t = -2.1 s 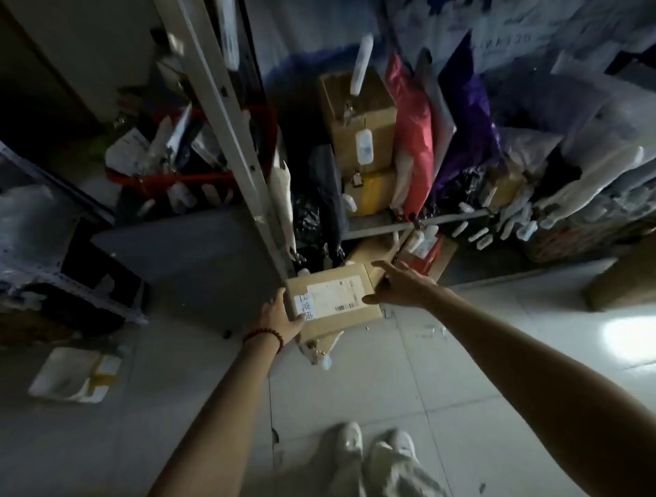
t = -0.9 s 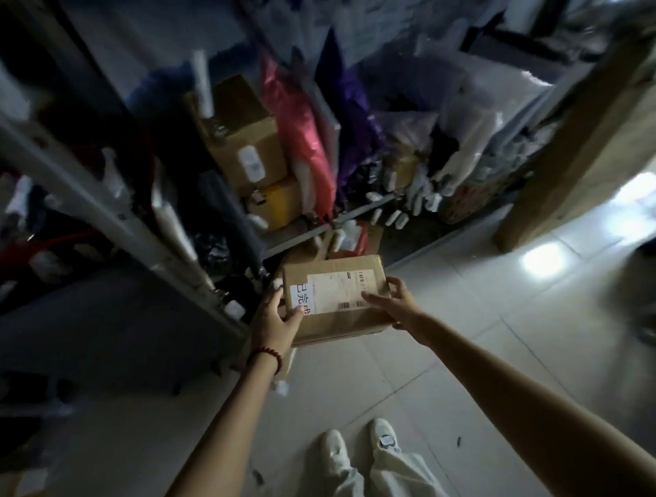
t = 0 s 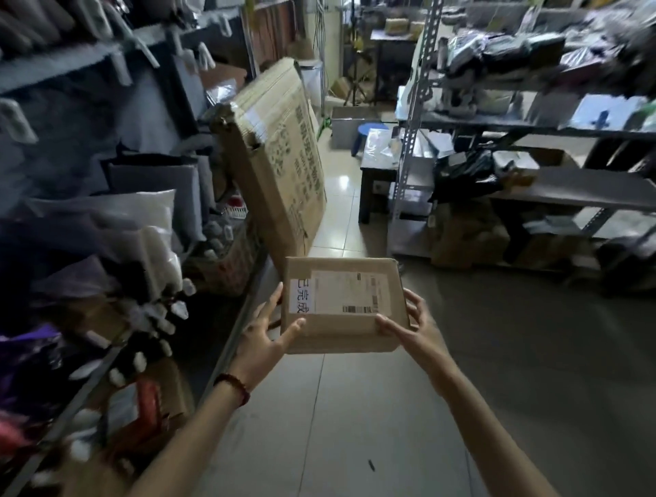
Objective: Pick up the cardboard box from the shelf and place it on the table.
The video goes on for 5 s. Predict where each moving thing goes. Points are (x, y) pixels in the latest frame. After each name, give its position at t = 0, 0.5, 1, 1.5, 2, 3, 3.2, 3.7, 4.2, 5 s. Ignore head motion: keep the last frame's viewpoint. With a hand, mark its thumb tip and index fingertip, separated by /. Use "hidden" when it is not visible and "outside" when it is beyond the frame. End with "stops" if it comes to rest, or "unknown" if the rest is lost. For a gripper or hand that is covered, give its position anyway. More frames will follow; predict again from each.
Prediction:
small cardboard box with white label: (343, 304) (359, 272) (344, 191) (355, 146) (346, 116) (339, 84) (340, 75) (347, 67) (346, 62) (316, 55)
left hand: (303, 318)/(281, 278) (326, 274)/(307, 249) (319, 187)/(307, 177) (343, 143)/(327, 133) (338, 112)/(322, 103) (333, 80)/(320, 74) (332, 70)/(323, 65) (337, 61)/(331, 58) (337, 58)/(331, 54) (317, 51)/(308, 49)
right hand: (375, 317)/(400, 284) (382, 276)/(404, 253) (356, 191)/(377, 176) (369, 142)/(383, 132) (357, 111)/(369, 103) (346, 78)/(355, 74) (347, 71)/(356, 67) (353, 62)/(361, 57) (351, 55)/(359, 52) (326, 47)/(325, 45)

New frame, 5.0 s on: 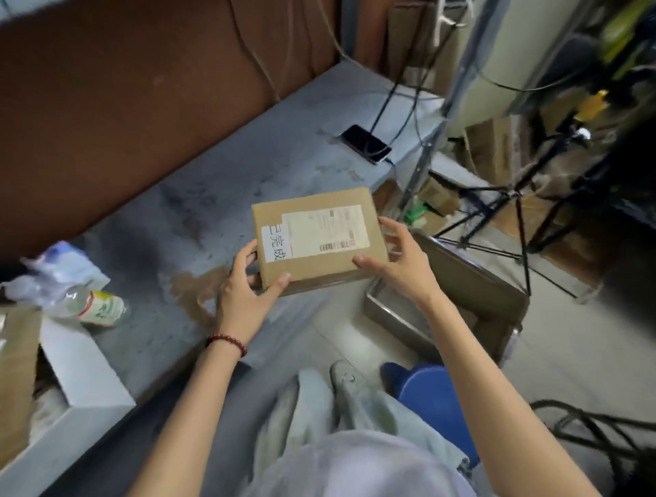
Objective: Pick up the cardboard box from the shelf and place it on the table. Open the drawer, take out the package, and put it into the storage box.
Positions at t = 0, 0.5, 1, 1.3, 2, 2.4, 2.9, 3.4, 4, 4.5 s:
small cardboard box with white label: (319, 239) (275, 239) (256, 226) (267, 227) stops
left hand: (289, 274)/(260, 239) (250, 281)/(214, 250) (256, 263)/(226, 252) (260, 260)/(241, 244) (276, 335)/(255, 326) (295, 334)/(275, 328) (295, 346)/(282, 339) (299, 357)/(285, 350) (306, 353)/(287, 343) (317, 358)/(301, 356)
right hand: (355, 258)/(376, 219) (314, 251)/(325, 210) (295, 220)/(295, 191) (301, 217)/(293, 201) (341, 274)/(339, 254) (343, 283)/(335, 266) (340, 303)/(334, 292) (331, 313)/(321, 303) (325, 325)/(317, 311) (342, 333)/(331, 320)

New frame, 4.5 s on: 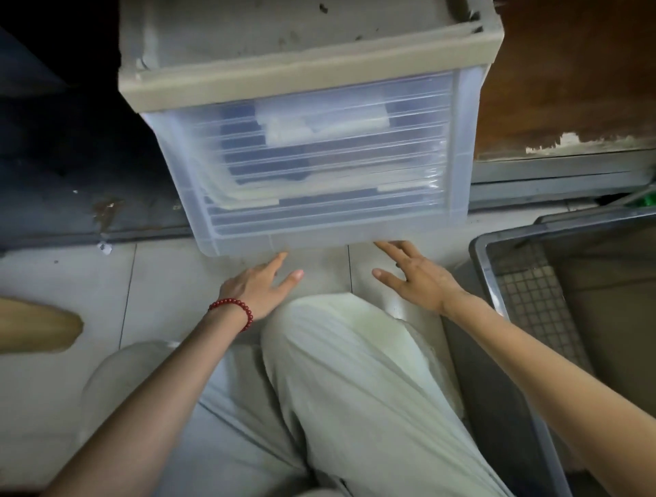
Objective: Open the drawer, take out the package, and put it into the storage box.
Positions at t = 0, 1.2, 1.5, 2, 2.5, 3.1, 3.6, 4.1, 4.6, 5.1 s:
translucent plastic drawer flap: (320, 164) (315, 116) (313, 98) stops
white bubble mailer: hidden hidden (327, 126) (327, 126) (327, 126) (327, 126) (327, 126) (324, 126) (332, 130) (348, 137)
left hand: (299, 269)/(284, 249) (282, 182)/(261, 164) (281, 143)/(256, 122) (296, 149)/(273, 124) (309, 181)/(281, 143) (318, 170)/(309, 122) (330, 163)/(325, 115) (327, 163)/(323, 118) (335, 155)/(320, 115) (355, 152)/(322, 107)
right hand: (374, 270)/(375, 238) (363, 167)/(376, 144) (354, 129)/(370, 111) (365, 131)/(380, 109) (370, 170)/(386, 148) (355, 147)/(367, 111) (353, 135)/(360, 112) (362, 117)/(365, 109) (365, 130)/(378, 104) (386, 150)/(399, 134)

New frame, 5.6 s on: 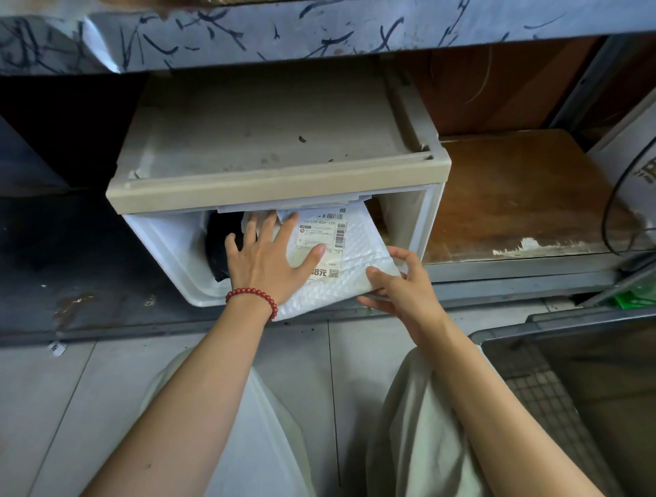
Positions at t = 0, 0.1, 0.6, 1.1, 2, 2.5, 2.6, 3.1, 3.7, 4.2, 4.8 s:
white bubble mailer: (326, 256) (329, 260) (351, 290) (326, 301) (260, 386) (248, 382) (253, 374) (238, 379) (472, 195) outside outside
left hand: (319, 245)/(293, 212) (319, 247)/(294, 212) (310, 266)/(283, 224) (293, 344)/(251, 288) (234, 432)/(196, 375) (196, 441)/(196, 398) (182, 421)/(189, 402) (177, 373)/(178, 378) (439, 198)/(360, 138) outside/(650, 195) outside
right hand: (366, 269)/(380, 251) (374, 276)/(386, 257) (407, 315)/(421, 294) (385, 330)/(394, 307) (308, 412)/(320, 345) (298, 338)/(295, 328) (286, 356)/(287, 335) (290, 360)/(301, 310) (516, 225)/(583, 163) outside outside

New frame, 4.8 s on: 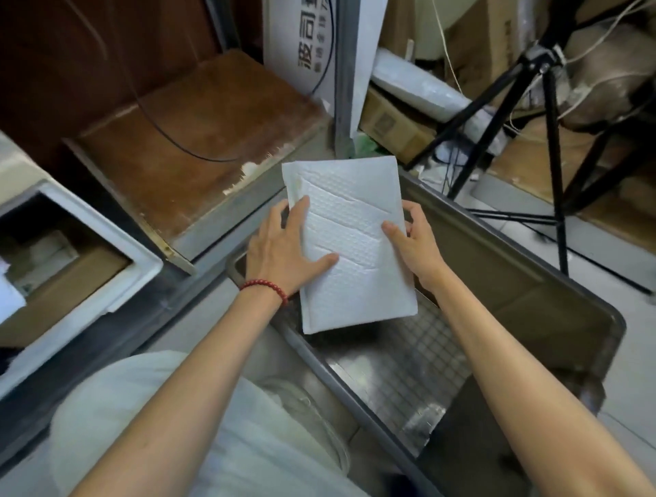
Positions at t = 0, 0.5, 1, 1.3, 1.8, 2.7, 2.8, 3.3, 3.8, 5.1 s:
white bubble mailer: (351, 243) (343, 316) (311, 320) (303, 328) (271, 321) (252, 297) stops
white plastic mailer with handwriting: (8, 292) (8, 292) (8, 292) (8, 292) (8, 292) (8, 292) (8, 292) (8, 292) (8, 292) (35, 308)
gray plastic storage bin: (441, 338) (441, 338) (352, 293) (343, 292) (319, 287) (334, 285) (289, 260) stops
left hand: (335, 253)/(303, 195) (281, 255)/(281, 224) (230, 245)/(254, 222) (222, 246)/(243, 223) (167, 259)/(184, 231) (165, 256)/(158, 234) (140, 269)/(126, 245) outside outside outside
right hand: (383, 222)/(392, 208) (362, 293)/(359, 283) (320, 303)/(325, 286) (295, 325)/(311, 298) (279, 328)/(289, 304) (261, 286)/(274, 262) (247, 280)/(260, 255) (41, 332)/(48, 280) outside (24, 364)/(37, 344)

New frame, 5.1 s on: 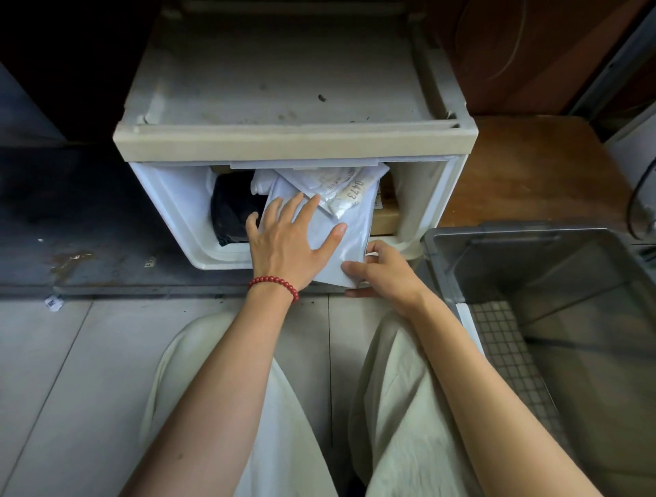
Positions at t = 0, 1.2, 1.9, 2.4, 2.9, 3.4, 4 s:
white plastic mailer with handwriting: (326, 220) (327, 225) (303, 232) (283, 263) (278, 276) (348, 227) (564, 257)
left hand: (338, 225)/(311, 195) (353, 191)/(345, 164) (301, 296)/(280, 240) (208, 314)/(222, 289) (221, 274)/(190, 228) (341, 259)/(319, 180) (573, 283)/(572, 196)
right hand: (341, 265)/(351, 257) (362, 261)/(373, 220) (329, 275)/(351, 230) (301, 300)/(322, 246) (324, 268)/(326, 274) (398, 215)/(400, 210) (613, 294)/(647, 265)

